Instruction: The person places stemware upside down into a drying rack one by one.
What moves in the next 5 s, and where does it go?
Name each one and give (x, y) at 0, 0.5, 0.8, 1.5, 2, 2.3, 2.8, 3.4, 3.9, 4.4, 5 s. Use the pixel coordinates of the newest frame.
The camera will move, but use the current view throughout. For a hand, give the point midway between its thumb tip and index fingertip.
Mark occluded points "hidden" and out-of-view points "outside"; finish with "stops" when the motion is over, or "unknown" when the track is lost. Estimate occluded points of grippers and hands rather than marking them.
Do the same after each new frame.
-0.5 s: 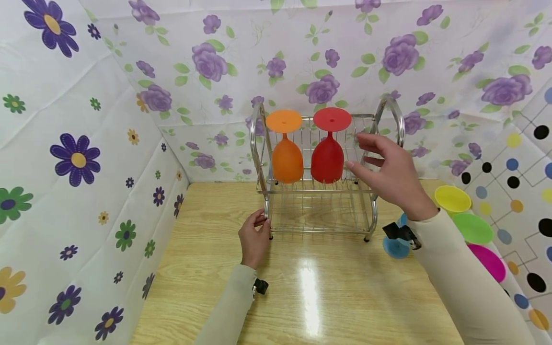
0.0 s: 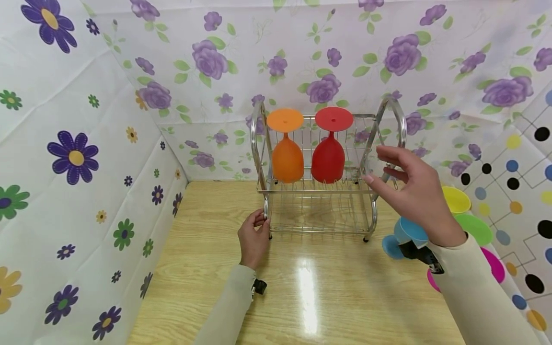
pink plastic goblet: (492, 265) (492, 265) (492, 265) (492, 265) (492, 265) (461, 262) (462, 262) (459, 263) (461, 264) (463, 265) (443, 256)
right hand: (365, 165) (397, 185) (413, 208) (452, 242) (480, 258) (480, 260) (477, 263) (470, 265) (471, 265) (475, 266) (462, 257)

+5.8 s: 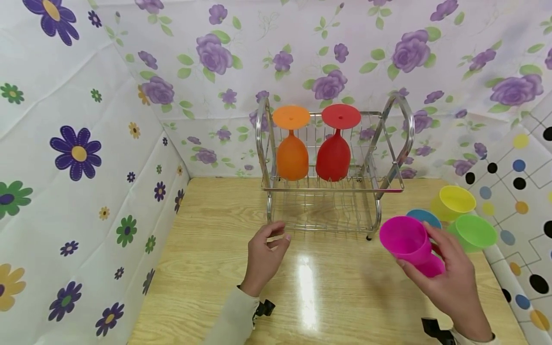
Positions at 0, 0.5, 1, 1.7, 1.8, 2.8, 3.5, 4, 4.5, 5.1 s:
pink plastic goblet: (412, 247) (374, 254) (359, 262) (354, 269) (353, 269) (351, 262) (358, 253) stops
left hand: (286, 228) (308, 241) (325, 250) (334, 261) (335, 263) (329, 258) (327, 250) (323, 249) stops
right hand: (404, 242) (365, 253) (343, 263) (336, 272) (336, 273) (337, 270) (360, 258) (372, 249) (362, 245) (360, 245)

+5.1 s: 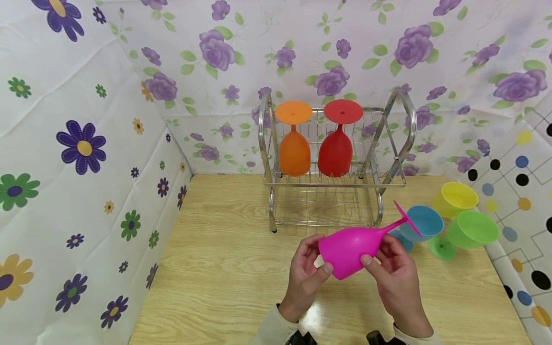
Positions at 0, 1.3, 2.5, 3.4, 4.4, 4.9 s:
pink plastic goblet: (358, 247) (382, 220) (394, 182) (398, 143) (377, 140) (372, 147)
left hand: (323, 246) (281, 219) (272, 209) stops
right hand: (361, 241) (379, 217) (392, 180) (391, 142) (372, 137) (369, 144)

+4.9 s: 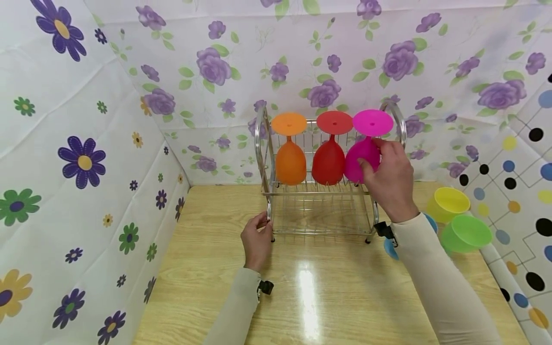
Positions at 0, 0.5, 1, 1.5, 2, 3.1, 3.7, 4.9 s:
blue plastic goblet: (392, 249) (392, 249) (392, 249) (392, 249) (392, 249) (428, 234) (424, 234) (413, 242)
right hand: (361, 151) (363, 152) (373, 160) (408, 189) (421, 206) (415, 230) (411, 230) (402, 237)

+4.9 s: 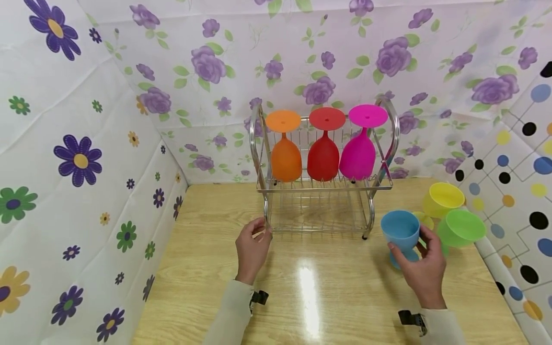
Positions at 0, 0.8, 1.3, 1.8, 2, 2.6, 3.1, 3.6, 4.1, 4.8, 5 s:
blue plastic goblet: (401, 235) (376, 238) (358, 246) (345, 261) (342, 265) (341, 266) (338, 255) (338, 246) (347, 249) stops
left hand: (266, 222) (284, 235) (308, 246) (322, 252) (322, 253) (321, 255) (314, 249) (311, 245) (319, 249) stops
right hand: (397, 232) (371, 237) (347, 247) (332, 261) (327, 266) (326, 270) (334, 261) (355, 246) (351, 247) stops

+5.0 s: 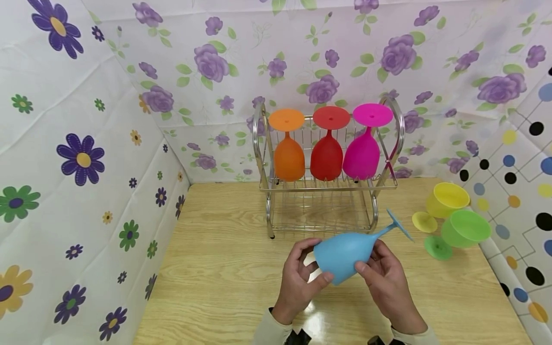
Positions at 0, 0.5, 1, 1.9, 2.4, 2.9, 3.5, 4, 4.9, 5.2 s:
blue plastic goblet: (352, 252) (343, 253) (334, 245) (311, 228) (303, 221) (293, 209) stops
left hand: (320, 251) (306, 245) (286, 233) (265, 216) stops
right hand: (352, 247) (343, 247) (333, 240) (306, 227) (298, 219) (290, 211) (287, 209) (286, 210) (307, 216) (326, 223)

